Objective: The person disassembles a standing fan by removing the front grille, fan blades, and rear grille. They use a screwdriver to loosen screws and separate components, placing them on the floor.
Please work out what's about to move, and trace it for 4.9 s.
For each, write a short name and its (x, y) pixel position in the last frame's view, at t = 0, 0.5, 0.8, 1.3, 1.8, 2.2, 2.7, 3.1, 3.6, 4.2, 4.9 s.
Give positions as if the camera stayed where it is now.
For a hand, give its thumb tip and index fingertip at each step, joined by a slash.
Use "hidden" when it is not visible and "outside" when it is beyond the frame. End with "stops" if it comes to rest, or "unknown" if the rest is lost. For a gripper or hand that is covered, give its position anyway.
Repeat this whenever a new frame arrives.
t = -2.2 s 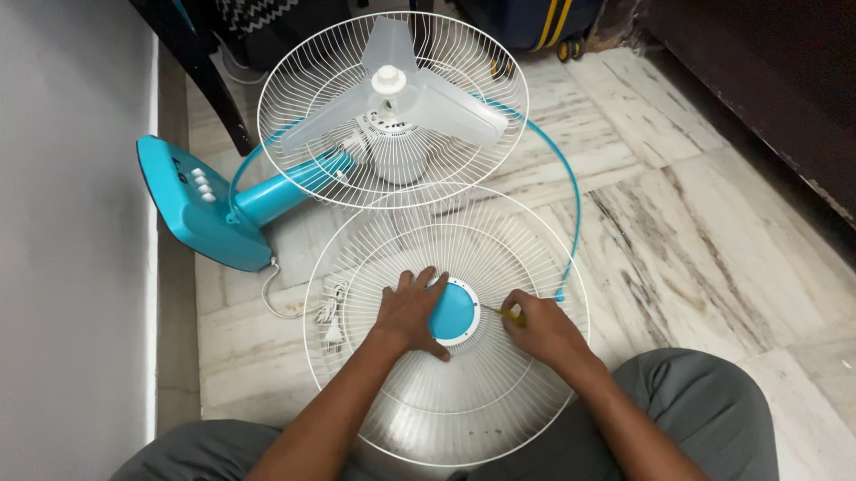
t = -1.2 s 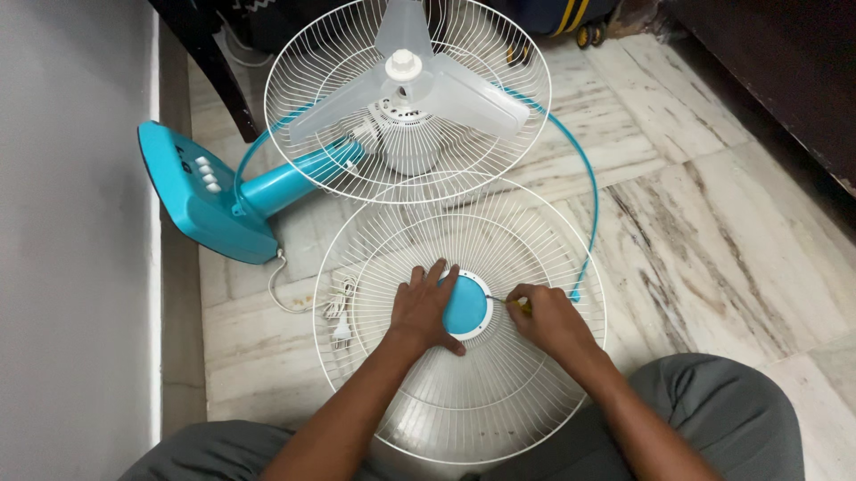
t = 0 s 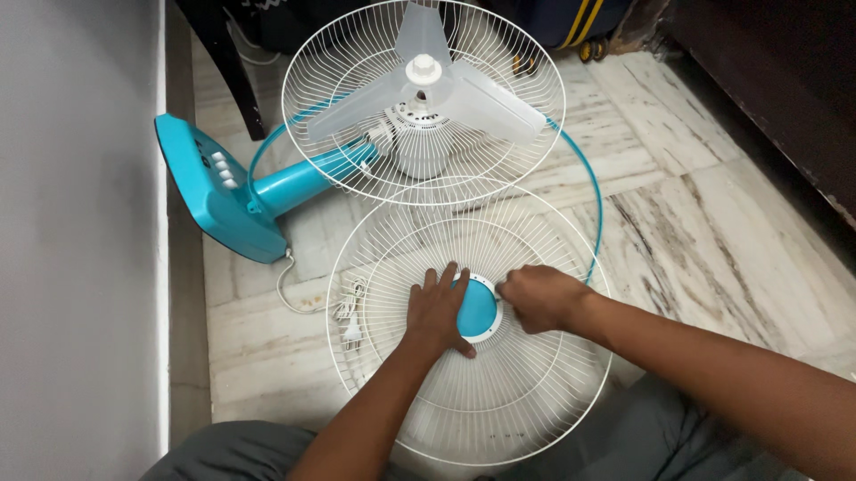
yellow-handled screwdriver: (503, 297) hidden hidden hidden (503, 294) (505, 294) (507, 295) (511, 294) (506, 295) (539, 284) (663, 243)
right hand: (528, 310)/(521, 302) (514, 305)/(510, 298) (515, 304)/(492, 288) (512, 302)/(514, 294) (514, 291)/(517, 295) (524, 300)/(497, 292) (522, 308)/(515, 299) (526, 302)/(522, 295) (500, 309)/(501, 294) (530, 289)/(529, 280) (644, 252)/(647, 250)

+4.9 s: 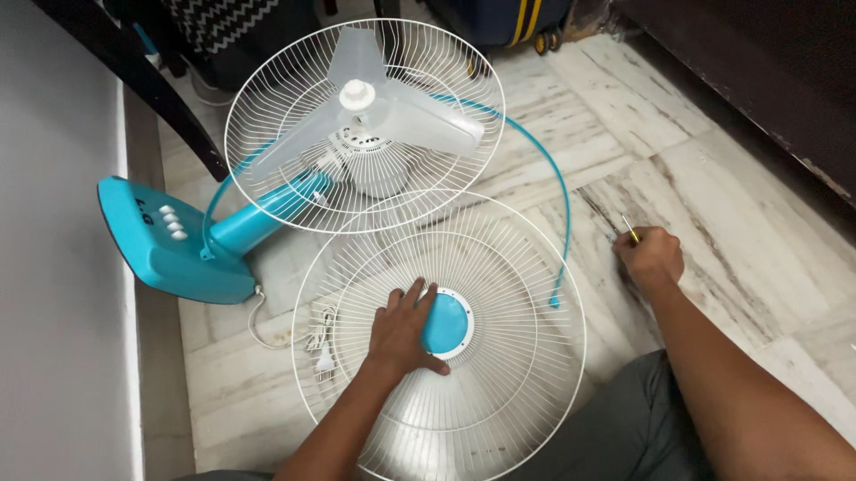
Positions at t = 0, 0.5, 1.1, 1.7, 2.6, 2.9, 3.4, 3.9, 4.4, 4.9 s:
yellow-handled screwdriver: (634, 237) (632, 235) (584, 268) (595, 287) hidden hidden (761, 248) outside outside outside
white wire front grille: (440, 331) (441, 331) (436, 327) (438, 324) (434, 304) (435, 305) (490, 291) (641, 236) (671, 223) (643, 220)
round turquoise grille cap: (444, 323) (444, 323) (444, 323) (444, 323) (444, 332) (456, 331) (691, 225) outside outside outside
left hand: (440, 381)/(433, 285) (445, 374)/(441, 322) (447, 368)/(439, 352) (449, 363)/(442, 343) (452, 344)/(440, 326) (451, 342)/(442, 327) (510, 330)/(511, 302) (656, 272)/(660, 256) (676, 256)/(689, 239) (653, 257)/(660, 237)
right hand: (617, 248)/(620, 245) (611, 241)/(617, 240) (566, 259)/(561, 280) (573, 264)/(562, 276) (479, 311)/(467, 309) (478, 311)/(475, 304) (722, 240)/(738, 231) outside outside outside

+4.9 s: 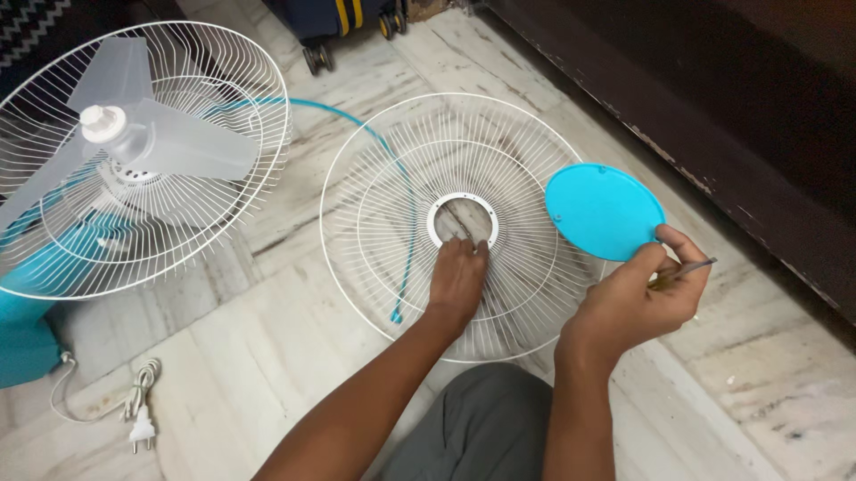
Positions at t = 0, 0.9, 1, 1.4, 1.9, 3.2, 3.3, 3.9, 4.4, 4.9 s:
yellow-handled screwdriver: (671, 275) (677, 280) (677, 281) (670, 277) (636, 265) (454, 238) (423, 246) (324, 294) (335, 285) (353, 288)
white wire front grille: (463, 224) (501, 207) (506, 203) (510, 200) (504, 209) (498, 223) stops
round turquoise grille cap: (605, 211) (600, 225) (601, 224) (595, 229) (575, 211) (482, 219) stops
turquoise fan with rear grille and blades: (114, 196) (114, 196) (114, 196) (114, 196) (114, 196) (114, 196) (114, 196) (124, 211) (144, 229) (119, 282)
white blade lock knob: (100, 123) (100, 123) (100, 123) (100, 123) (100, 123) (100, 123) (100, 123) (100, 123) (152, 157) (148, 217)
left hand: (472, 265)/(479, 242) (498, 246)/(512, 225) (503, 241)/(518, 218) (510, 237)/(519, 217) (506, 247)/(509, 232) (41, 374)/(45, 345) (39, 366)/(41, 339) (4, 319)/(45, 309) (71, 336)/(28, 310) outside
right hand: (651, 255)/(658, 234) (660, 256)/(662, 236) (661, 252)/(664, 233) (658, 249)/(658, 232) (616, 244)/(634, 226) (432, 240)/(441, 236) (397, 260)/(402, 256) (272, 283)/(284, 293) (315, 247)/(303, 264) (329, 240)/(327, 244)

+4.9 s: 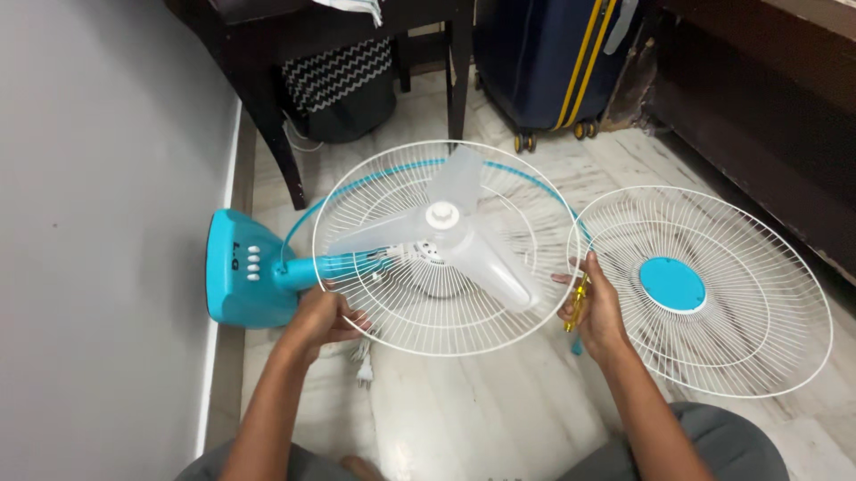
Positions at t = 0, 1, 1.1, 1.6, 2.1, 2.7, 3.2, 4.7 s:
yellow-handled screwdriver: (578, 299) (575, 368) (555, 360) (535, 312) stops
turquoise fan with rear grille and blades: (395, 254) (405, 297) (405, 297) (404, 313) (407, 319) (401, 315) stops
white blade lock knob: (443, 214) (454, 267) (454, 268) (448, 288) (448, 303) stops
left hand: (344, 312)/(342, 287) (339, 291)/(312, 272) (341, 285)/(314, 275) (318, 283)/(313, 293) (341, 269)/(323, 270) (446, 312)/(457, 281) (451, 313)/(456, 288) (461, 300)/(434, 299)
right hand: (595, 253)/(569, 261) (618, 291)/(562, 318) (584, 294)/(544, 318) (559, 303)/(556, 293) (580, 283)/(577, 265) (476, 310)/(475, 278) (448, 336)/(464, 282) (452, 333)/(465, 282)

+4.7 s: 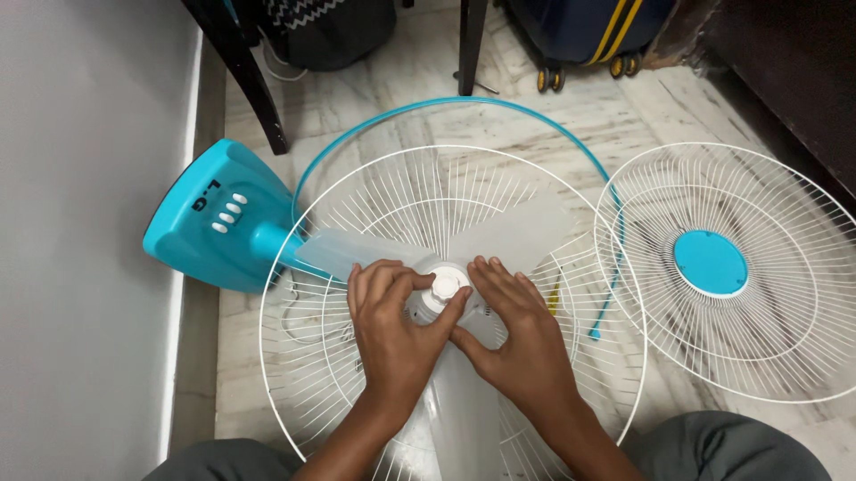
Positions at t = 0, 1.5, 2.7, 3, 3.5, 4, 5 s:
left hand: (465, 291)/(429, 288) (465, 311)/(436, 285) (464, 301)/(426, 297) (464, 295)/(430, 295) (462, 306)/(437, 282) (450, 325)/(439, 271) (435, 358)/(434, 270)
right hand: (451, 330)/(470, 265) (445, 342)/(472, 273) (452, 334)/(468, 269) (451, 335)/(467, 268) (446, 340)/(468, 270) (446, 340)/(466, 270) (440, 316)/(455, 279)

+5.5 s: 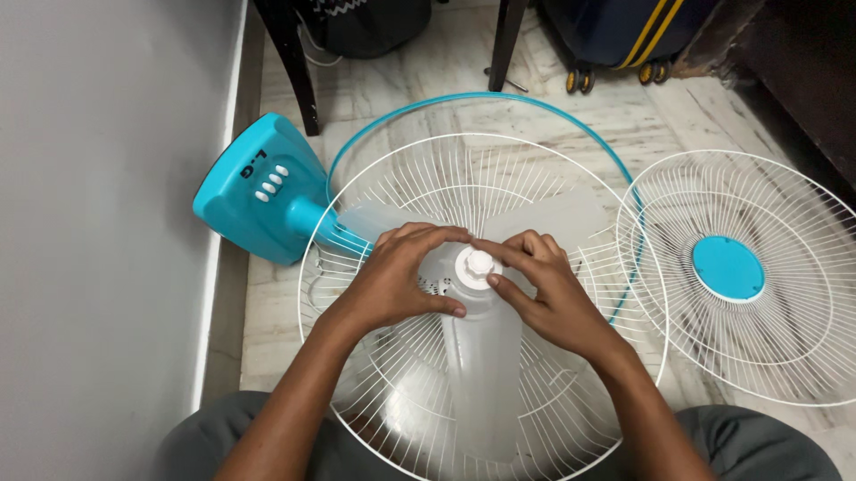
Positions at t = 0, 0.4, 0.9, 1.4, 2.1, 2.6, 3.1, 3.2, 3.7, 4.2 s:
right hand: (485, 285)/(473, 247) (474, 287)/(487, 258) (472, 291)/(472, 246) (470, 290)/(492, 264) (475, 288)/(493, 264) (473, 290)/(472, 246) (475, 288)/(493, 261) (473, 290)/(493, 260) (476, 290)/(485, 258) (475, 292)/(493, 237)

